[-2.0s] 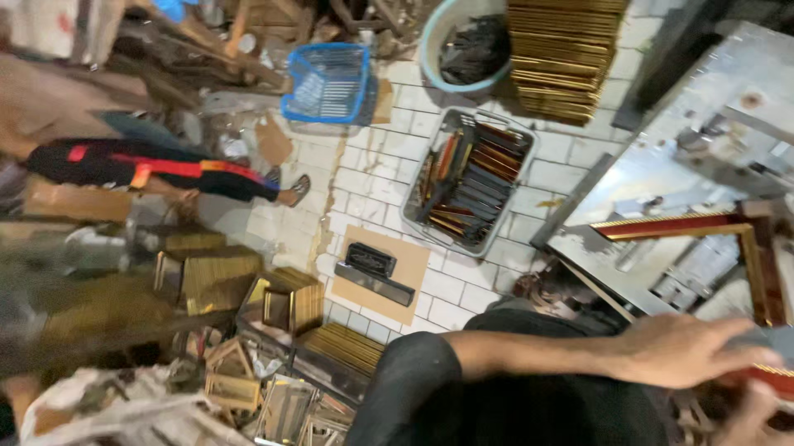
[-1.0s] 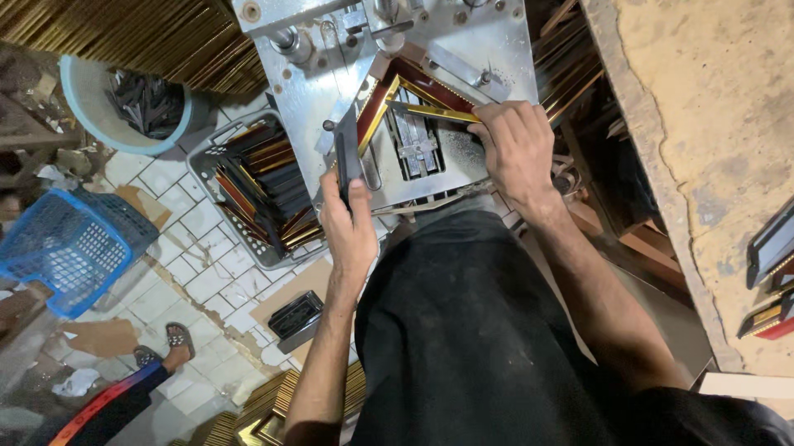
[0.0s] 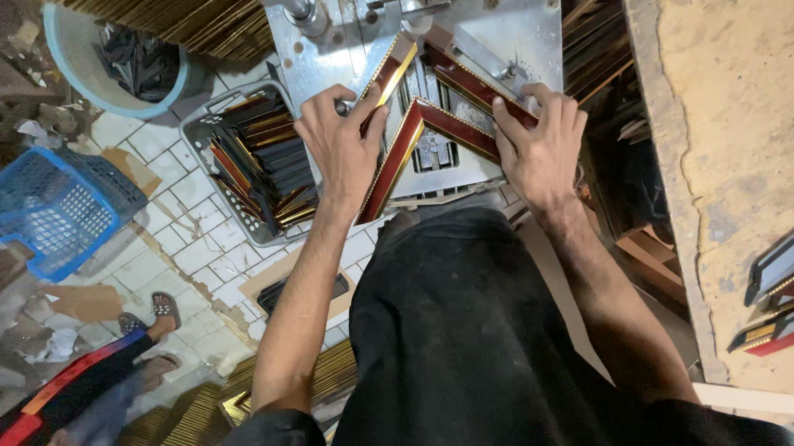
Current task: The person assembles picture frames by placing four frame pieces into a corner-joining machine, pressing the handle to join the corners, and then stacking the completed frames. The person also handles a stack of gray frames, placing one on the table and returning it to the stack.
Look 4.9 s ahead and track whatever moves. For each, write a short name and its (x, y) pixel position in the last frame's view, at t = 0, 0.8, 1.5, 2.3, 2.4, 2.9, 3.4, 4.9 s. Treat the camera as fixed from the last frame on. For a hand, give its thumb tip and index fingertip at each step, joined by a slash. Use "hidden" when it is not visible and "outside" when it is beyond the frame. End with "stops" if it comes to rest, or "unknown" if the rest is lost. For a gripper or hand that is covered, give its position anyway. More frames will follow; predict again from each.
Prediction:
red and gold picture frame: (419, 124) (419, 124) (434, 146) (434, 130) (431, 146) (438, 171) (442, 157) outside
red and gold frame strip: (478, 84) (474, 63) hidden hidden hidden hidden hidden hidden
left hand: (382, 119)/(375, 97) (413, 111)/(400, 81) (385, 134)/(369, 118) (404, 125)/(369, 102) (411, 176)/(362, 168) (378, 202)/(369, 186) (399, 144)/(386, 122) (347, 128)/(335, 108)
right hand: (498, 123)/(500, 105) (485, 88)/(490, 68) (504, 114)/(506, 88) (489, 98)/(490, 68) (492, 114)/(483, 75) (497, 145)/(528, 115) (491, 161)/(510, 143) (708, 29)/(695, 70)

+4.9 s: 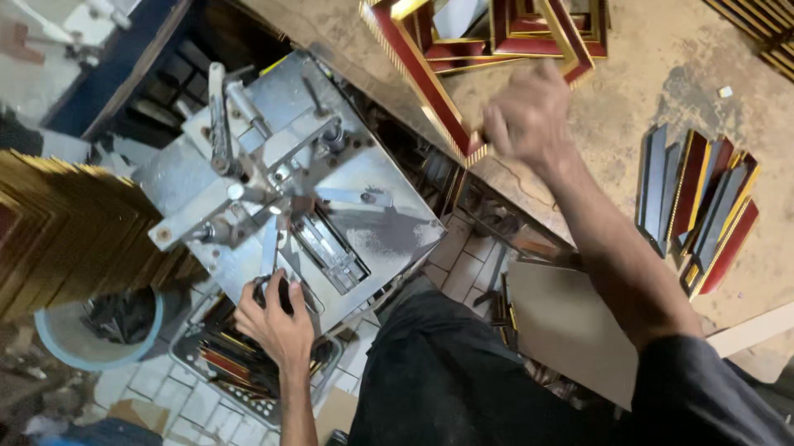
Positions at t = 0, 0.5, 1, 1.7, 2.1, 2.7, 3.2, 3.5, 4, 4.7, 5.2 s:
red and gold picture frame: (478, 56) (463, 48) stops
red and gold frame strip: (654, 186) (643, 169) (590, 149) (384, 284) (327, 254) (296, 243) (301, 235) (302, 235) (301, 237) (274, 276) (274, 272)
red and gold frame strip: (670, 192) (659, 172) (550, 182) (403, 304) (359, 218) (363, 213) (356, 204) (341, 204) (340, 207) (334, 231) (334, 228)
left hand: (297, 283)/(282, 273) (258, 295)/(248, 298) (302, 290)/(285, 277) (389, 290)/(379, 287) (342, 271)/(312, 257) (315, 266)/(303, 249) (322, 253)/(304, 242) (322, 254)/(302, 243) (321, 250)/(301, 240) (279, 310)/(249, 312) (276, 305)/(251, 309)
right hand: (488, 104)/(504, 125) (601, 178)/(668, 166) (550, 187)/(555, 172) (425, 282)/(422, 264) (401, 233)/(387, 206) (405, 220)/(397, 204) (394, 218)/(386, 202) (373, 215)/(362, 200) (373, 217)/(362, 201) (637, 171)/(714, 157) (734, 192)/(742, 192)

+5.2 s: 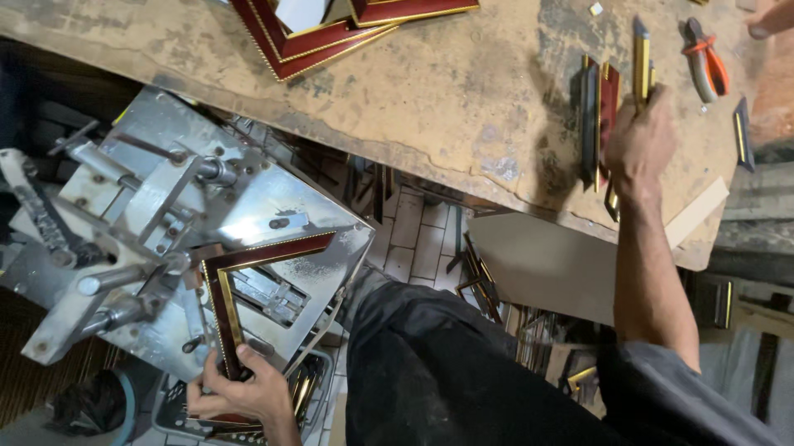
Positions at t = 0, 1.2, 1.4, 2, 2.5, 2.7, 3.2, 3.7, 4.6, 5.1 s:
red and gold picture frame: hidden (270, 302) (270, 302) (270, 302) (270, 302) (293, 281) (278, 284) (276, 288) (289, 328) (278, 286)
red and gold frame strip: (641, 68) (245, 311) (260, 285) (248, 266) (235, 264) (274, 266) hidden hidden hidden hidden
red and gold frame strip: (649, 81) (270, 226) (311, 253) (283, 219) (274, 216) hidden hidden hidden hidden hidden
left hand: (239, 347)/(214, 360) (278, 339)/(245, 338) (271, 327)/(253, 320) (269, 284)/(247, 280) (280, 270)/(249, 263) (331, 285)/(321, 265) (261, 282)/(245, 286) (259, 272)/(238, 269) (267, 356)/(248, 350) (267, 287)/(246, 289)
right hand: (635, 101)/(641, 98) (327, 227)/(286, 221) (357, 248)/(325, 241) (305, 229)/(297, 213) (290, 225)/(290, 210) (313, 236)/(298, 227) (312, 212)/(297, 199) (301, 220)/(289, 205) (351, 260)/(362, 227) (318, 223)/(309, 208)

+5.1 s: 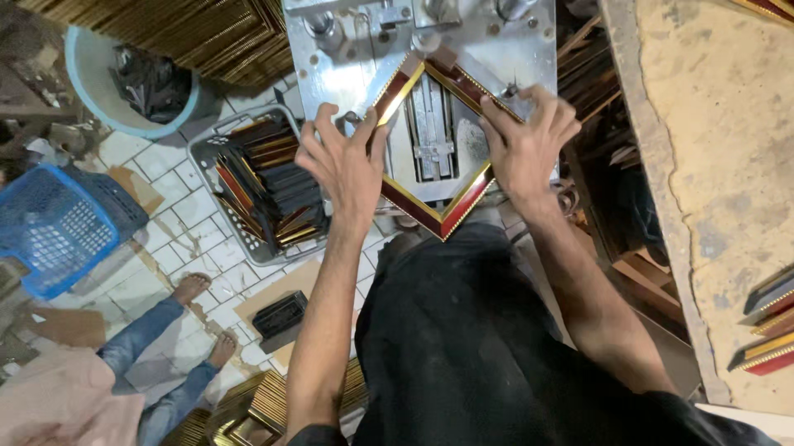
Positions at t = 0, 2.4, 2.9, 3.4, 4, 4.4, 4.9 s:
red and gold frame strip: hidden hidden hidden (539, 91) (436, 69) (462, 62) (464, 52)
red and gold frame strip: hidden hidden hidden (513, 78) (539, 73) (532, 42) (537, 36)
left hand: (389, 137)/(373, 122) (396, 126)/(378, 99) (423, 89)/(408, 69) (538, 119)/(532, 120) (441, 122)/(414, 90) (455, 97)/(425, 72) (460, 92)/(430, 66)

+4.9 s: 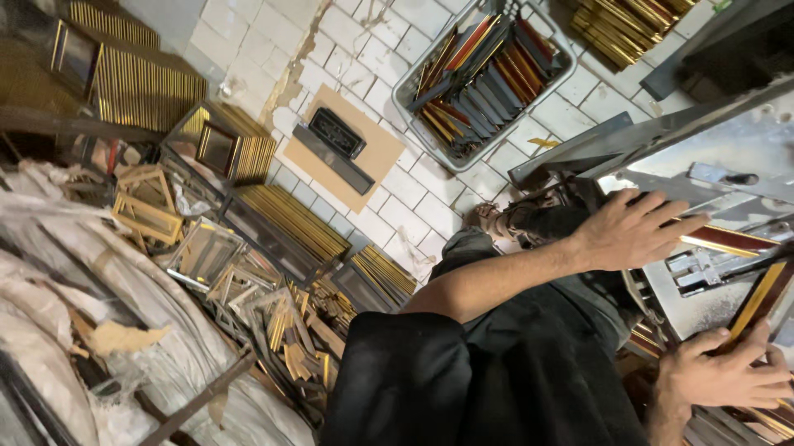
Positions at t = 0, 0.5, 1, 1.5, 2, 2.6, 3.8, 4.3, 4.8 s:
red and gold frame strip: (726, 240) (711, 239) (701, 234) (736, 211) (692, 194) (707, 201) (712, 208) stops
red and gold frame strip: (759, 304) (745, 304) (733, 298) (709, 296) (718, 255) (708, 258) (740, 299) stops
red and gold frame strip: hidden hidden hidden hidden hidden hidden (651, 376) (582, 313) (549, 172)
red and gold frame strip: hidden hidden hidden hidden hidden hidden (687, 379) (643, 324) (709, 371)
left hand: (677, 249)/(704, 214) (660, 244)/(689, 216) (646, 245)/(672, 215) (680, 217)/(694, 202) (632, 203)/(648, 190) (628, 205)/(646, 188) (660, 374)/(674, 364) (624, 342)/(612, 330) (547, 187)/(544, 186)
right hand: (726, 339)/(757, 330) (706, 343)/(740, 333) (690, 335)/(733, 329) (666, 336)/(696, 336) (667, 292)/(697, 287) (648, 272)/(674, 278) (634, 397)/(666, 401) (628, 344)/(646, 321) (634, 374)/(688, 393)

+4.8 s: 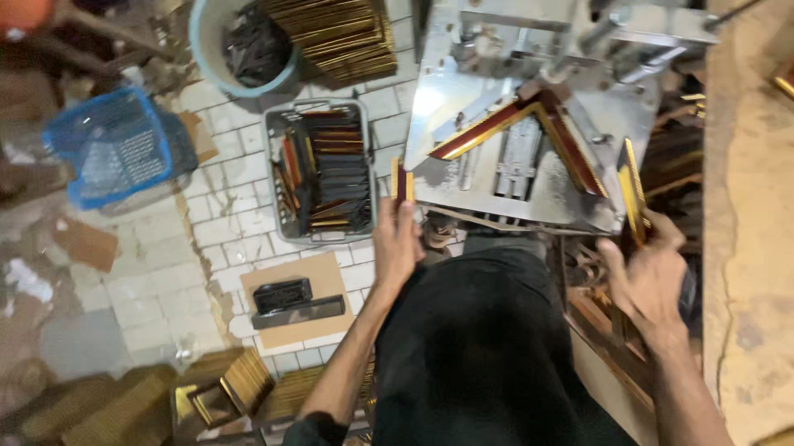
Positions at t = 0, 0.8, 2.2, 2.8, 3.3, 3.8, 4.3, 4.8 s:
red and gold picture frame: hidden (495, 173) (487, 194) (507, 187) (541, 152) (476, 151) (500, 194) (496, 186)
red and gold frame strip: (402, 192) (471, 135) hidden hidden hidden hidden hidden hidden
red and gold frame strip: (633, 192) (555, 173) hidden hidden hidden hidden hidden hidden
left hand: (410, 203)/(412, 201) (450, 164)/(452, 143) (433, 171)/(424, 157) (482, 149)/(478, 137) (513, 225)/(513, 221) (421, 107)/(426, 107) (476, 165)/(467, 142) (472, 150)/(465, 134)
right hand: (602, 244)/(643, 219) (558, 208)/(567, 191) (555, 198)/(566, 178) (551, 162)/(557, 143) (556, 177)/(566, 157) unknown

